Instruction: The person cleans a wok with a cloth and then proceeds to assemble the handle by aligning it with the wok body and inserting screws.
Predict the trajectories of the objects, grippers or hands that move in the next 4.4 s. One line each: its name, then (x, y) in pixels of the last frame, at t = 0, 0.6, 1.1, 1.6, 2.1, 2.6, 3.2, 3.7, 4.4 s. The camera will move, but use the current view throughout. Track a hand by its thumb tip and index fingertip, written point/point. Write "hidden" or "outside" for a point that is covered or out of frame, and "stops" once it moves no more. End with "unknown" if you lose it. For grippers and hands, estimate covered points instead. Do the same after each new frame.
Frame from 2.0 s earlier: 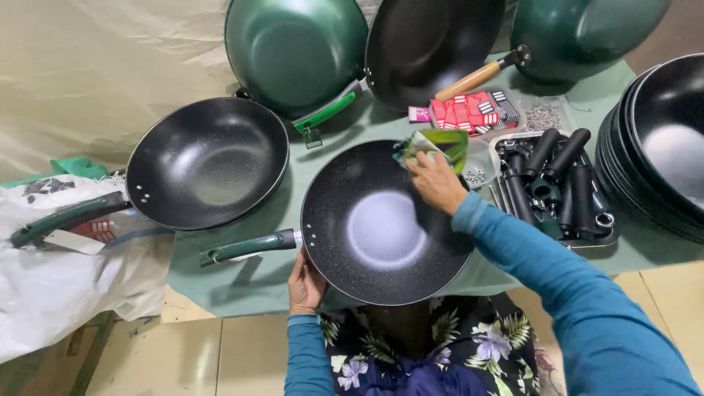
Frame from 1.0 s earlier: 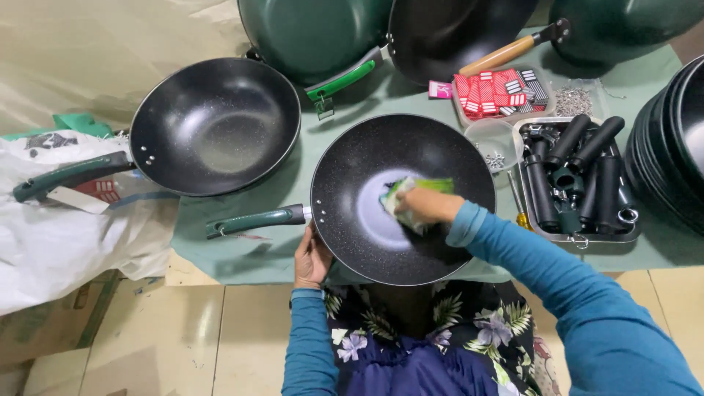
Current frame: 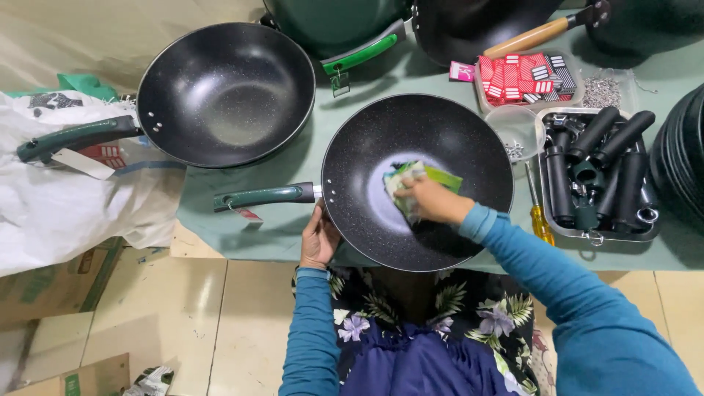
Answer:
green and white patterned cloth: (416, 187) (406, 156) (373, 238) (359, 239) (355, 222) (442, 215) (483, 151) (437, 158) (433, 170)
right hand: (415, 208)/(392, 193) (398, 173)/(386, 153) (374, 246)/(354, 227) (368, 250)/(345, 233) (363, 241)/(341, 216) (429, 234)/(418, 219) (468, 186)/(461, 174) (428, 179)/(412, 162) (423, 192)/(412, 171)

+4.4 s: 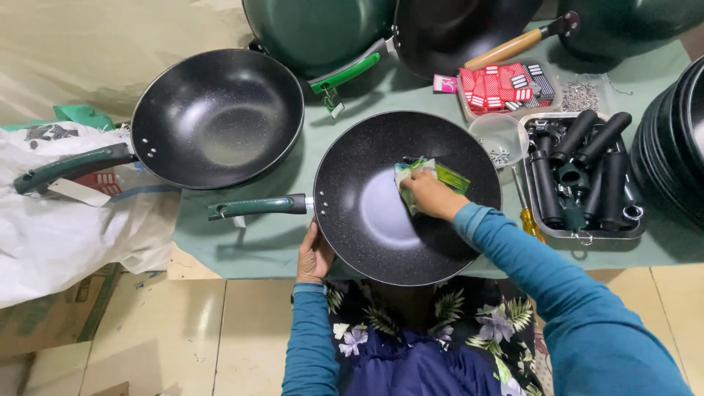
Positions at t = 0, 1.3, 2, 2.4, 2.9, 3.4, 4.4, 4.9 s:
green wok with black interior and dark handle: (407, 198) (405, 201) (407, 202) (405, 201) (379, 122) (388, 170) (392, 206) (399, 204)
green and white patterned cloth: (425, 180) (411, 108) (461, 146) (461, 142) (472, 69) (499, 159) (518, 234) (474, 215)
left hand: (314, 225)/(319, 210) (311, 227)/(318, 212) (308, 224)/(317, 210) (305, 210)/(309, 216) (267, 169)/(293, 168) (275, 198)/(282, 199) (310, 228)/(311, 226) (292, 243)/(306, 236)
right hand: (417, 203)/(404, 183) (393, 127)/(381, 114) (450, 152)/(460, 119) (456, 144)/(457, 120) (462, 62)/(474, 57) (478, 161)/(489, 169) (512, 236)/(546, 217) (495, 205)/(503, 167)

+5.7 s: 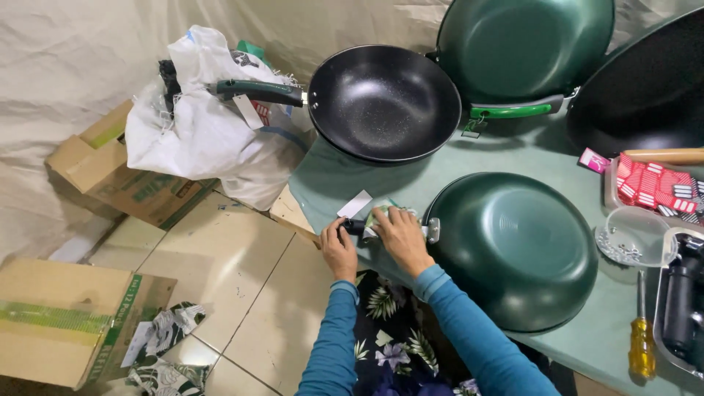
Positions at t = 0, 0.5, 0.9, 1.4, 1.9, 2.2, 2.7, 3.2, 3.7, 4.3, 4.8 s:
green wok with black interior and dark handle: (510, 250) (512, 249) (511, 253) (513, 256) (514, 251) (516, 256) (522, 262) (508, 255) (502, 257) stops
green and white patterned cloth: (391, 218) (407, 226) (390, 227) (395, 224) (399, 220) (408, 231) (501, 217) (493, 215) (473, 205) (474, 188) (492, 175)
left hand: (343, 227)/(344, 216) (341, 228)/(344, 219) (335, 230)/(340, 220) (334, 229)/(339, 220) (332, 227)/(336, 217) (333, 228)/(338, 219) (376, 227)/(373, 215) (515, 235)/(501, 211) (490, 217)/(476, 198) (487, 193)/(476, 181) (501, 173)/(486, 165)
right hand: (374, 225)/(374, 207) (389, 237)/(377, 229) (364, 236)/(353, 229) (358, 236)/(346, 230) (370, 233)/(359, 231) (387, 250)/(381, 249) (485, 231)/(481, 207) (562, 220)/(570, 201) (561, 222)/(565, 204) (564, 223)/(565, 204) (568, 224)/(565, 205)

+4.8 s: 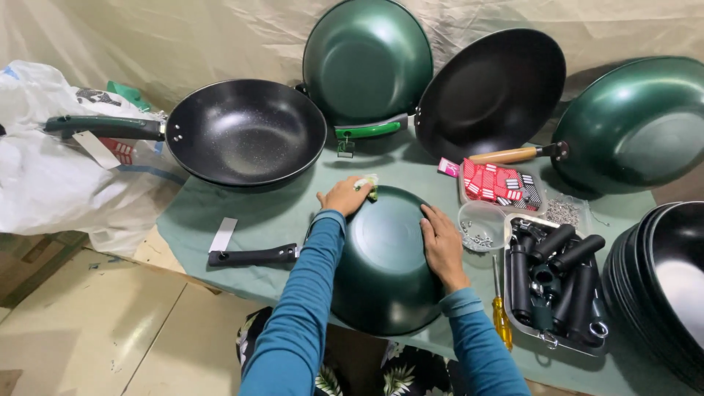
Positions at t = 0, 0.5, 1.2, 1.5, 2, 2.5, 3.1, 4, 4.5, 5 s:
green and white patterned cloth: (366, 186) (379, 209) (383, 211) (395, 196) (403, 210) (389, 195) (432, 246) (428, 298) (428, 251) (418, 230)
left hand: (371, 183)/(362, 178) (396, 223)/(388, 201) (399, 230)/(392, 207) (411, 208)/(402, 189) (403, 227)/(396, 183) (385, 206)/(367, 178) (389, 213)/(375, 189) (392, 217)/(381, 193) (389, 214)/(379, 192) (375, 205)/(375, 191)
right hand: (423, 218)/(421, 203) (424, 219)/(424, 205) (423, 219)/(424, 204) (424, 219)/(425, 205) (415, 215)/(414, 200) (372, 189)/(382, 187) (421, 245)/(433, 238) (413, 299)/(432, 280) (416, 250)/(428, 234) (397, 228)/(406, 212)

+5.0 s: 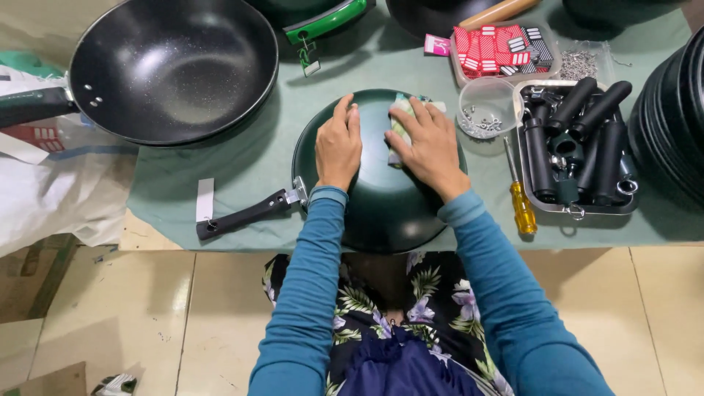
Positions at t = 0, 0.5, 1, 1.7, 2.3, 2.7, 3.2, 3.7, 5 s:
green wok with black interior and dark handle: (380, 171) (381, 169) (381, 166) (388, 165) (393, 164) (395, 165) (394, 162) (395, 164) (381, 169)
green and white patterned cloth: (411, 129) (401, 159) (391, 134) (358, 187) (426, 190) (452, 192) (451, 147) (421, 172) (394, 132)
left hand: (355, 113)/(351, 96) (356, 108)/(351, 95) (361, 89)/(362, 98) (368, 92)/(364, 100) (373, 98)/(363, 102) (379, 99)/(365, 100) (374, 99)/(359, 98) (373, 103)/(359, 99) (360, 108)/(356, 102)
right hand: (387, 133)/(394, 110) (372, 188)/(373, 157) (350, 149)/(363, 118) (311, 199)/(299, 175) (391, 219)/(393, 203) (430, 196)/(439, 176) (435, 150)/(439, 130) (381, 199)/(390, 165) (357, 147)/(374, 106)

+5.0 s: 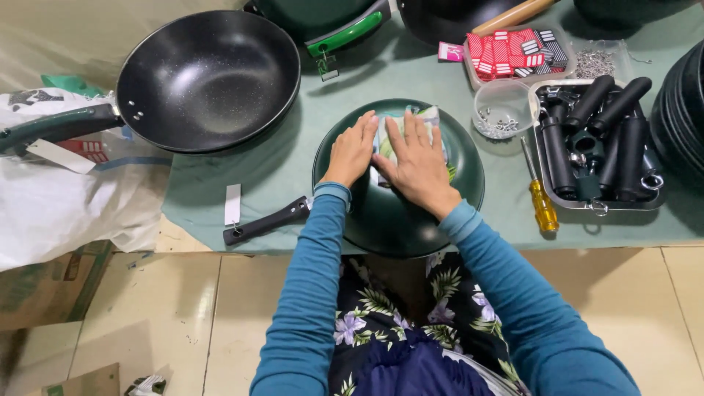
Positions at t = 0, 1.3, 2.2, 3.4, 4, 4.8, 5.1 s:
green and white patterned cloth: (409, 141) (327, 149) (351, 162) (399, 167) (380, 140) (374, 117) (388, 164)
left hand: (376, 120)/(372, 114) (330, 156)/(317, 151) (368, 182)/(346, 160) (419, 193)/(414, 167) (399, 164)/(391, 141) (391, 134)/(383, 116) (401, 184)/(397, 162)
right hand: (374, 157)/(390, 118) (417, 128)/(411, 120) (417, 127)/(409, 118) (415, 130)/(407, 120) (406, 125)/(409, 122) (409, 129)/(411, 117) (410, 129)/(413, 110)

